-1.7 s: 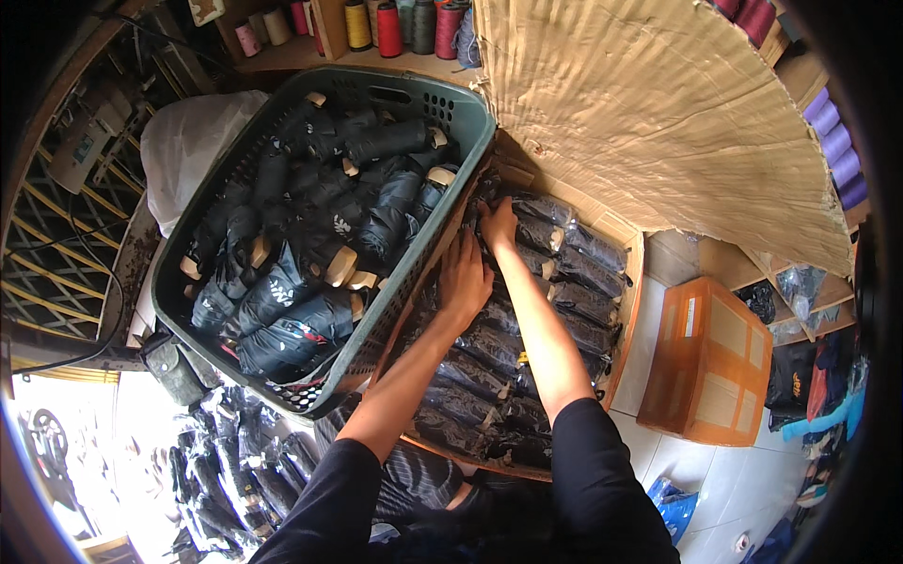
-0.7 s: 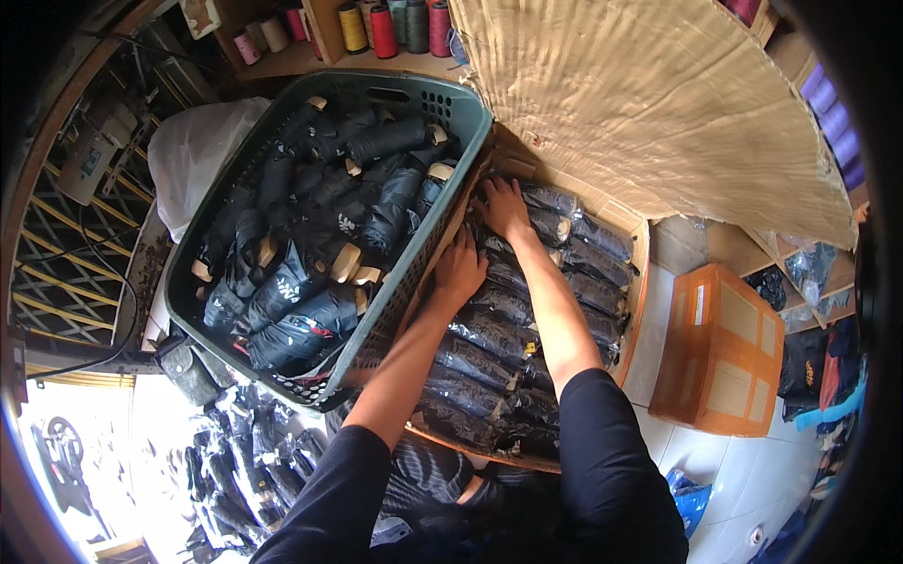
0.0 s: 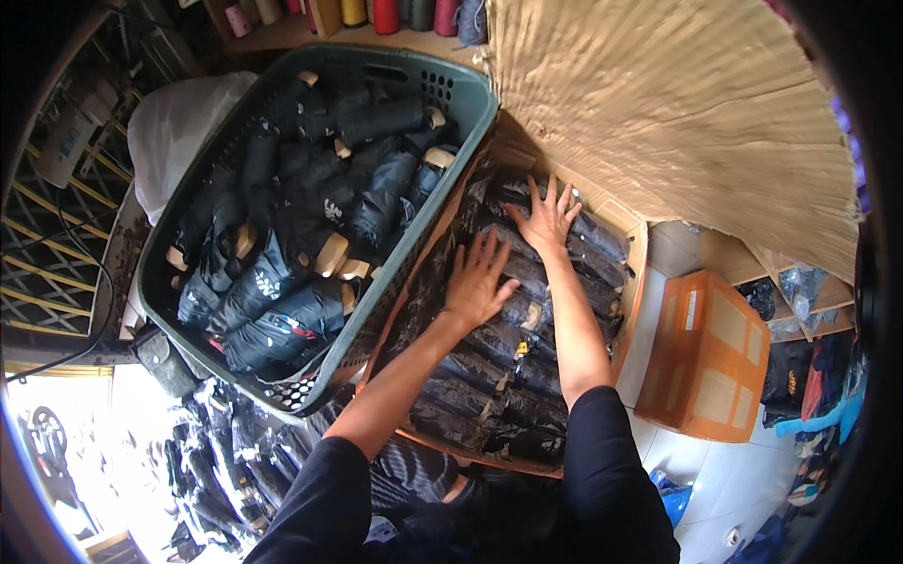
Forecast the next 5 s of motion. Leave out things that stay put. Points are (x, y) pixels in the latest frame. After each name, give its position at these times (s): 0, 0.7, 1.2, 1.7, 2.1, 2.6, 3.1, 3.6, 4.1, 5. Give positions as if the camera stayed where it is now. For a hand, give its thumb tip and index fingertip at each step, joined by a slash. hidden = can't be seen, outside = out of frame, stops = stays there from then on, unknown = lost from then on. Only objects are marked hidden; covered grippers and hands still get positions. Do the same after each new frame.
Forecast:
black folded umbrella in plastic sleeve: hidden (278, 475) (278, 475) (278, 466) (329, 479) (509, 441) (513, 422) (528, 437) (521, 434) (519, 429)
left hand: (513, 279)/(499, 237) (514, 383)/(503, 340) (340, 480)/(315, 468) (303, 482)/(286, 486) (360, 518)/(338, 500) (467, 489)/(461, 465) (487, 421)/(479, 398) (519, 438)/(526, 415) (543, 445)/(556, 435) (539, 449)/(562, 438)
right hand: (509, 204)/(533, 176) (472, 308)/(486, 274) (466, 384)/(474, 344) (434, 444)/(437, 414) (410, 516)/(406, 491) (532, 474)/(537, 433) (540, 431)/(534, 408) (579, 431)/(579, 422) (573, 437)/(570, 429) (571, 413)/(570, 406)

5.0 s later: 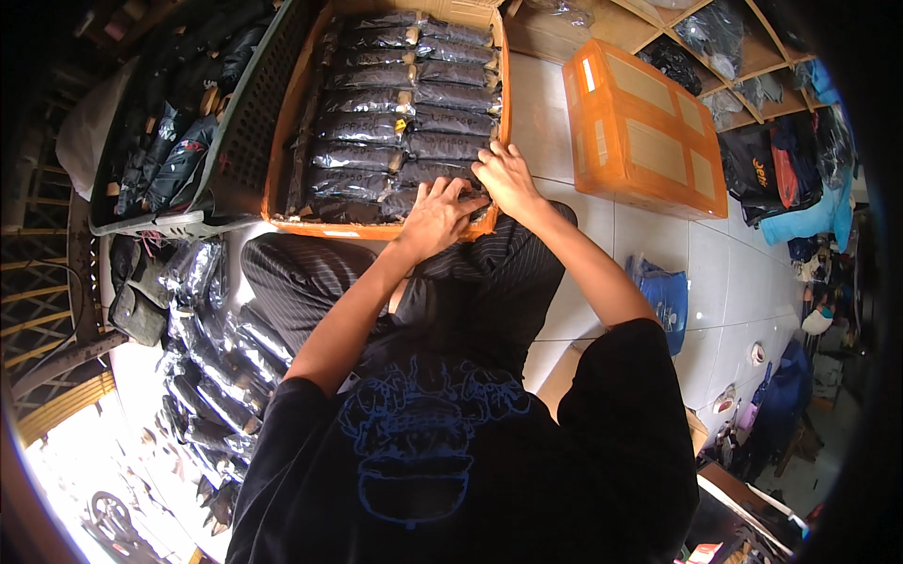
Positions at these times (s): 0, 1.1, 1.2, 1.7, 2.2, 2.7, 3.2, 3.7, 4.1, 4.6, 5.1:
pair of plastic-wrapped black umbrellas: (260, 340) (271, 337) (268, 335) (275, 324) (377, 186) (439, 168) stops
black folded umbrella in plastic sleeve: hidden (226, 382) (226, 382) (226, 382) (226, 382) (226, 382) (226, 382) (226, 382) (245, 384) (224, 367) (310, 252)
left hand: (464, 218)/(482, 200) (295, 330)/(279, 337) (293, 327)/(277, 339) (288, 348)/(283, 318) (334, 188)/(331, 172) (408, 164)/(388, 163) (424, 185)/(418, 159) (276, 311)/(264, 302) (238, 354)/(228, 375) (224, 368)/(232, 358) (330, 249)/(307, 241)
right hand: (484, 177)/(481, 172) (336, 298)/(324, 288) (341, 299)/(329, 290) (332, 349)/(303, 299) (445, 219)/(437, 186) (492, 168)/(473, 151) (455, 179)/(450, 142) (427, 190)/(421, 146) (424, 194)/(422, 154) (388, 223)/(378, 185) (363, 297)/(353, 236)

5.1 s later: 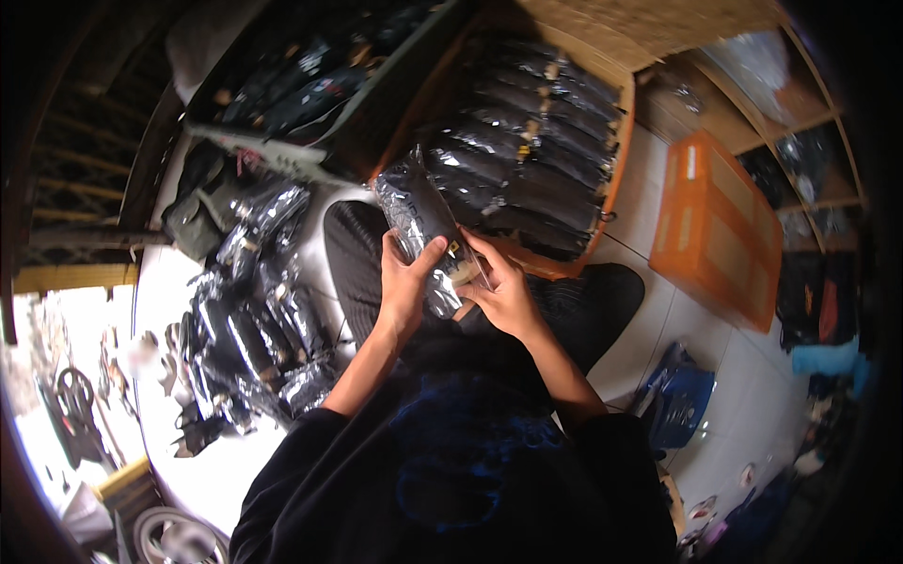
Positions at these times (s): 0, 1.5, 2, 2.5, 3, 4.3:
black folded umbrella in plastic sleeve: (426, 233) (567, 181) (557, 180) stops
black folded umbrella in plastic sleeve: (305, 321) hidden hidden (293, 311) (312, 306) (424, 212)
left hand: (439, 238)/(413, 222) (543, 189)/(548, 156) (550, 225)/(554, 193) (322, 303)/(292, 302) (338, 307)/(311, 321) (463, 264)/(443, 236)
right hand: (451, 294)/(461, 235) (541, 198)/(563, 169) (548, 205)/(570, 180) (510, 204)/(516, 175) (445, 242)/(447, 210) (461, 292)/(476, 231)

